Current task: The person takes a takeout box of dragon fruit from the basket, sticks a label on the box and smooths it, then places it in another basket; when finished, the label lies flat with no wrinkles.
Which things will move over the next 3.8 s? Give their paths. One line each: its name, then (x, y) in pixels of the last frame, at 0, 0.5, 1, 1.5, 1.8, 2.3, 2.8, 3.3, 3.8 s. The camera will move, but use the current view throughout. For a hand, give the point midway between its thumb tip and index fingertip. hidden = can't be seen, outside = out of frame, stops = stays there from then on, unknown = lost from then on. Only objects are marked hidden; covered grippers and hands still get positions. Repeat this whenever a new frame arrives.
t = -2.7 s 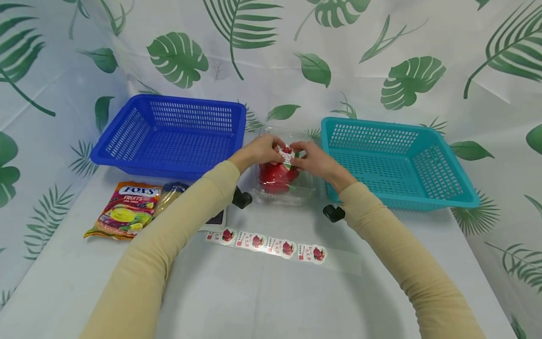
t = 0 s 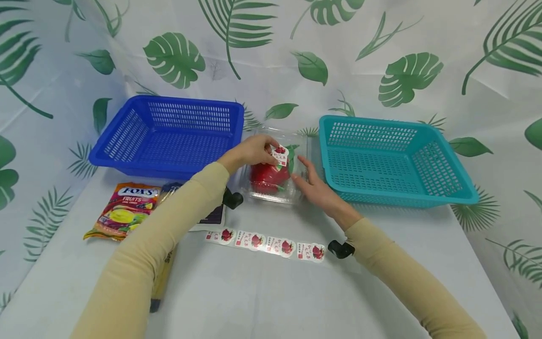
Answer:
clear takeout box with dragon fruit: (276, 169) (276, 168) (274, 168) (274, 168) (273, 168) (274, 169) (272, 167) (286, 134) (315, 99)
white dragon fruit label sticker: (279, 154) (279, 155) (276, 154) (276, 154) (277, 154) (278, 154) (278, 155) (291, 130) (324, 91)
left hand: (287, 155) (287, 155) (284, 154) (285, 154) (285, 154) (286, 155) (292, 153) (310, 196) (328, 176)
right hand: (304, 164) (304, 165) (300, 164) (301, 164) (300, 164) (302, 163) (301, 160) (321, 138) (355, 108)

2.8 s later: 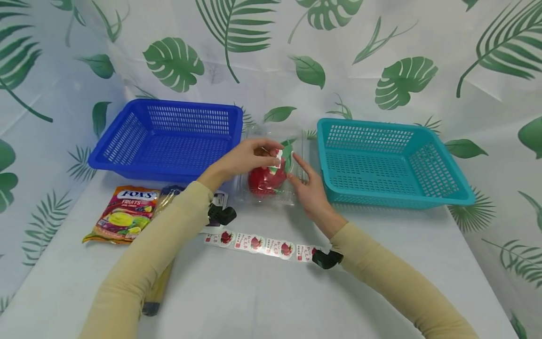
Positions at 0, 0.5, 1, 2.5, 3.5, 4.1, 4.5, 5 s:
clear takeout box with dragon fruit: (271, 169) (285, 137) (312, 102) (359, 126) (391, 150) (391, 153) (386, 158) (381, 160)
white dragon fruit label sticker: (276, 157) (289, 132) (322, 94) (366, 115) (399, 138) (397, 140) (389, 146) (382, 148)
left hand: (290, 155) (309, 198) (326, 178) (338, 162) stops
right hand: (300, 162) (318, 140) (352, 110) (399, 126) (433, 144) (430, 145) (422, 148) (415, 149)

